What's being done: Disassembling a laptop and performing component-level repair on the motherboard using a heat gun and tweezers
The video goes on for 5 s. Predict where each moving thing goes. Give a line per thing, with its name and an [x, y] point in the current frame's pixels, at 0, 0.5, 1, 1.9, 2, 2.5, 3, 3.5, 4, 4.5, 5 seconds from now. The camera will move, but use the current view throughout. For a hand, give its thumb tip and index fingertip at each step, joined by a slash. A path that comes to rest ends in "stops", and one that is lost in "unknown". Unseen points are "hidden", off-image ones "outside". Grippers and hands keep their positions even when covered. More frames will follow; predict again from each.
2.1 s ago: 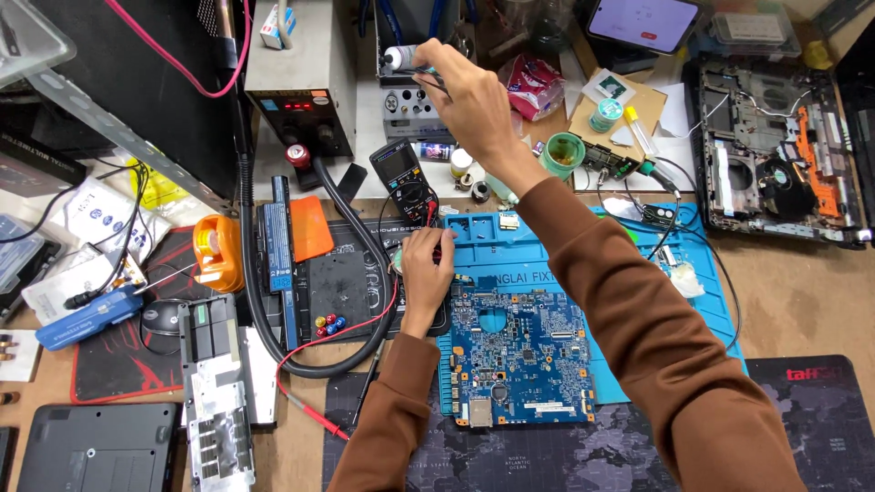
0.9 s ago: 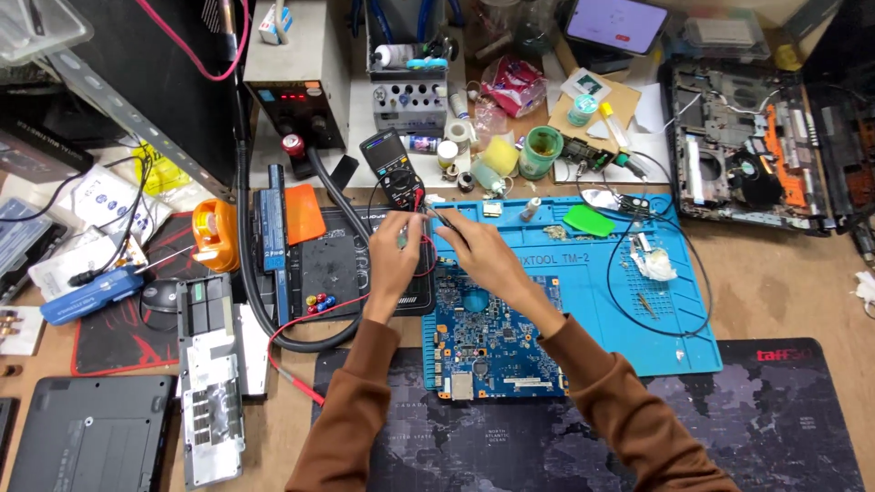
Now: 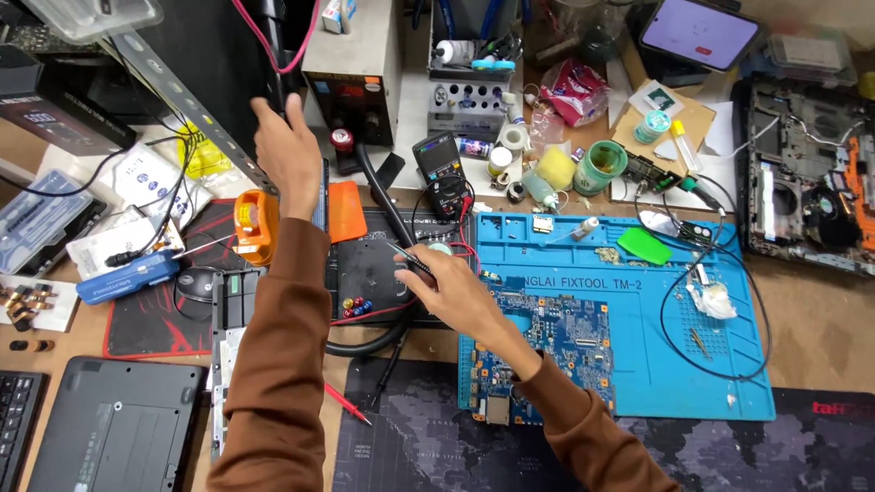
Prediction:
hot air gun with black hose: [278, 66] [265, 123] [340, 206] [617, 379] [627, 378] [616, 374] [542, 378] [495, 391] [625, 411] [632, 302] [600, 295]
black tweezers: [413, 264] [468, 299] [580, 330] [630, 384] [637, 381] [621, 382] [682, 313] [650, 341] [658, 315] [630, 306] [634, 304]
left hand: [291, 97]/[263, 101] [275, 156]/[252, 159] [320, 247]/[297, 237] [570, 353]/[583, 353] [567, 353]/[603, 355] [563, 394]/[566, 352] [488, 387]/[498, 352] [422, 393]/[408, 371] [584, 380]/[551, 370] [673, 282]/[658, 286] [638, 270]/[614, 308]
right hand: [403, 277]/[397, 265] [450, 301]/[434, 302] [555, 330]/[538, 325] [605, 375]/[611, 348] [606, 369]/[617, 343] [587, 372]/[592, 346] [700, 320]/[662, 310] [646, 345]/[648, 338] [649, 321]/[633, 303] [615, 307]/[621, 299] [616, 306]/[621, 297]

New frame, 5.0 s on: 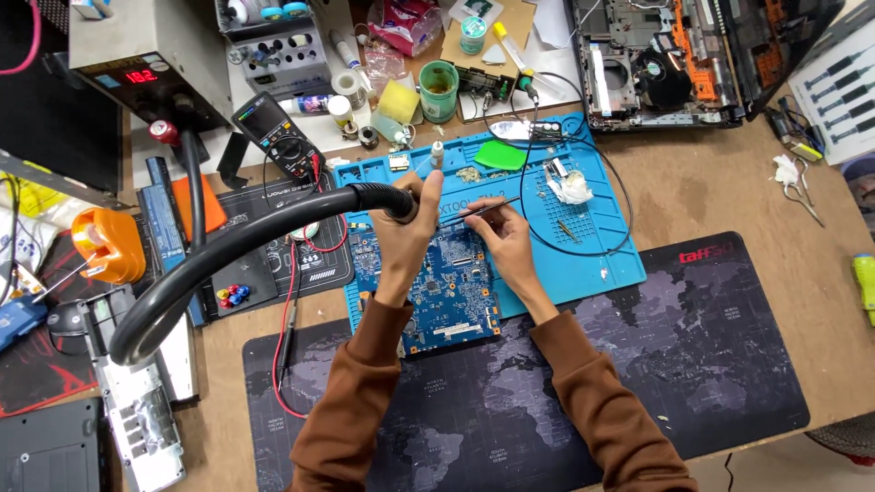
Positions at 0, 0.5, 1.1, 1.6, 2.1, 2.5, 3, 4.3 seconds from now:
hot air gun with black hose: [401, 206] [331, 219] [359, 225] [337, 194] [293, 188] [291, 187] [304, 187] [297, 187]
black tweezers: [481, 210] [477, 211] [476, 212] [479, 209] [428, 173] [419, 175] [415, 175] [410, 176]
left hand: [439, 173]/[433, 216] [344, 171]/[356, 213] [380, 184]/[383, 228] [364, 152]/[368, 197] [296, 141]/[310, 184] [298, 142]/[313, 184] [319, 143]/[329, 184] [311, 141]/[321, 185]
right hand: [467, 217]/[468, 208] [466, 217]/[467, 208] [468, 214]/[464, 207] [464, 213]/[463, 204] [410, 180]/[413, 169] [404, 183]/[404, 173] [404, 184]/[401, 174] [399, 184]/[396, 175]

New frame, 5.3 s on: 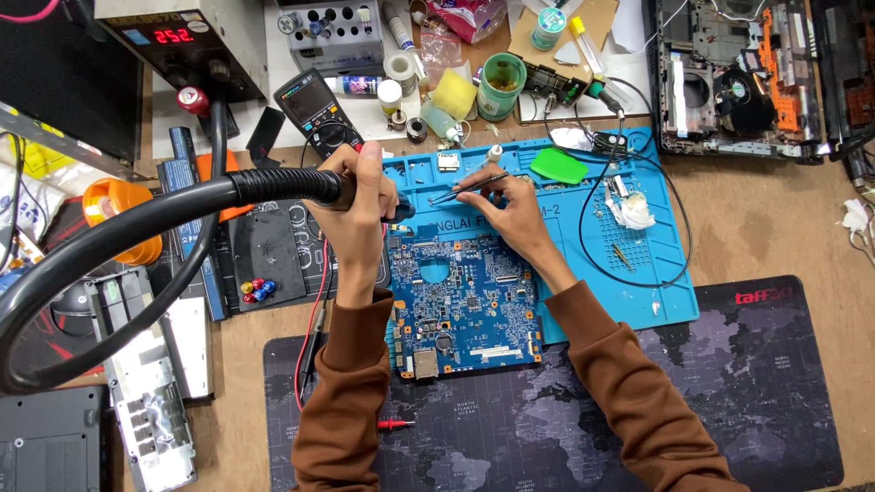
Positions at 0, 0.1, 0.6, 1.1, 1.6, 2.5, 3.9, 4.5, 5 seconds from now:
hot air gun with black hose: [355, 195] [355, 194] [356, 195] [355, 194] [352, 193] [371, 195] [362, 193] [362, 195] [453, 223]
black tweezers: [472, 187] [471, 188] [480, 186] [471, 189] [472, 183] [495, 189] [476, 179] [506, 181] [548, 226]
left hand: [374, 143]/[382, 193] [374, 142]/[382, 193] [375, 143]/[385, 194] [373, 142]/[383, 191] [373, 142]/[381, 192] [396, 146]/[398, 197] [384, 144]/[390, 194] [381, 144]/[388, 197] [496, 188]/[488, 234]
right hand: [458, 195]/[455, 184] [458, 195]/[456, 186] [468, 191]/[465, 184] [459, 195]/[456, 188] [459, 189]/[456, 182] [474, 196]/[476, 187] [458, 186]/[460, 178] [485, 189]/[486, 177] [535, 227]/[534, 223]

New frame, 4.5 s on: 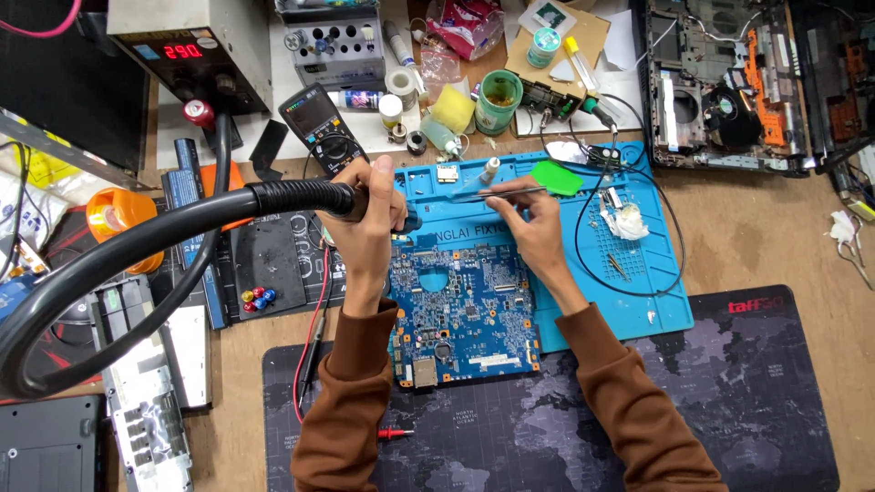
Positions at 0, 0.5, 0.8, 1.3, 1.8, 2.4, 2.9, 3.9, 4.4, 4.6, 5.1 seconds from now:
hot air gun with black hose: [366, 205] [454, 233] [480, 230] [470, 229] [480, 230] [472, 228] [479, 221] [476, 223] [478, 229] [482, 226] [473, 224]
black tweezers: [505, 193] [546, 236] [542, 242] [541, 244] [540, 244] [535, 245] stops
left hand: [386, 156]/[392, 207] [496, 199]/[488, 244] [524, 202]/[507, 248] [509, 197]/[497, 245] [521, 198]/[507, 242] [513, 197]/[501, 244] [518, 193]/[508, 239] [518, 193]/[505, 239] [519, 200]/[507, 244] [523, 195]/[510, 240] [513, 193]/[503, 239]
right hand: [485, 200]/[485, 189] [533, 238]/[532, 233] [528, 243]/[531, 239] [529, 246]/[529, 243] [530, 244]/[529, 243] [523, 246]/[525, 243] stops

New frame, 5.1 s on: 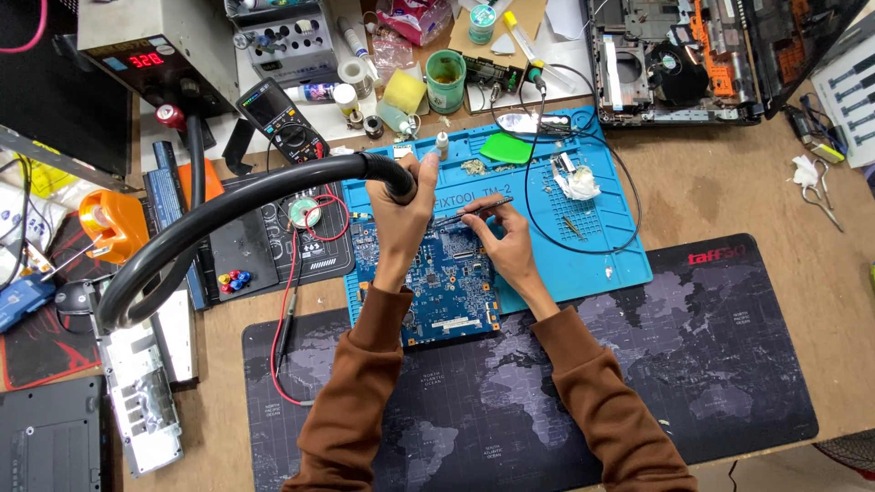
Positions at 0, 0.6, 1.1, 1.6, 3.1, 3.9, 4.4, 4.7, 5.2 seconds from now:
left hand: [434, 156]/[431, 200] [435, 152]/[428, 198] [443, 158]/[434, 204] [438, 157]/[431, 202] [444, 158]/[435, 204] [442, 157]/[429, 205] [451, 157]/[435, 206] [453, 154]/[438, 202] [436, 158]/[423, 205]

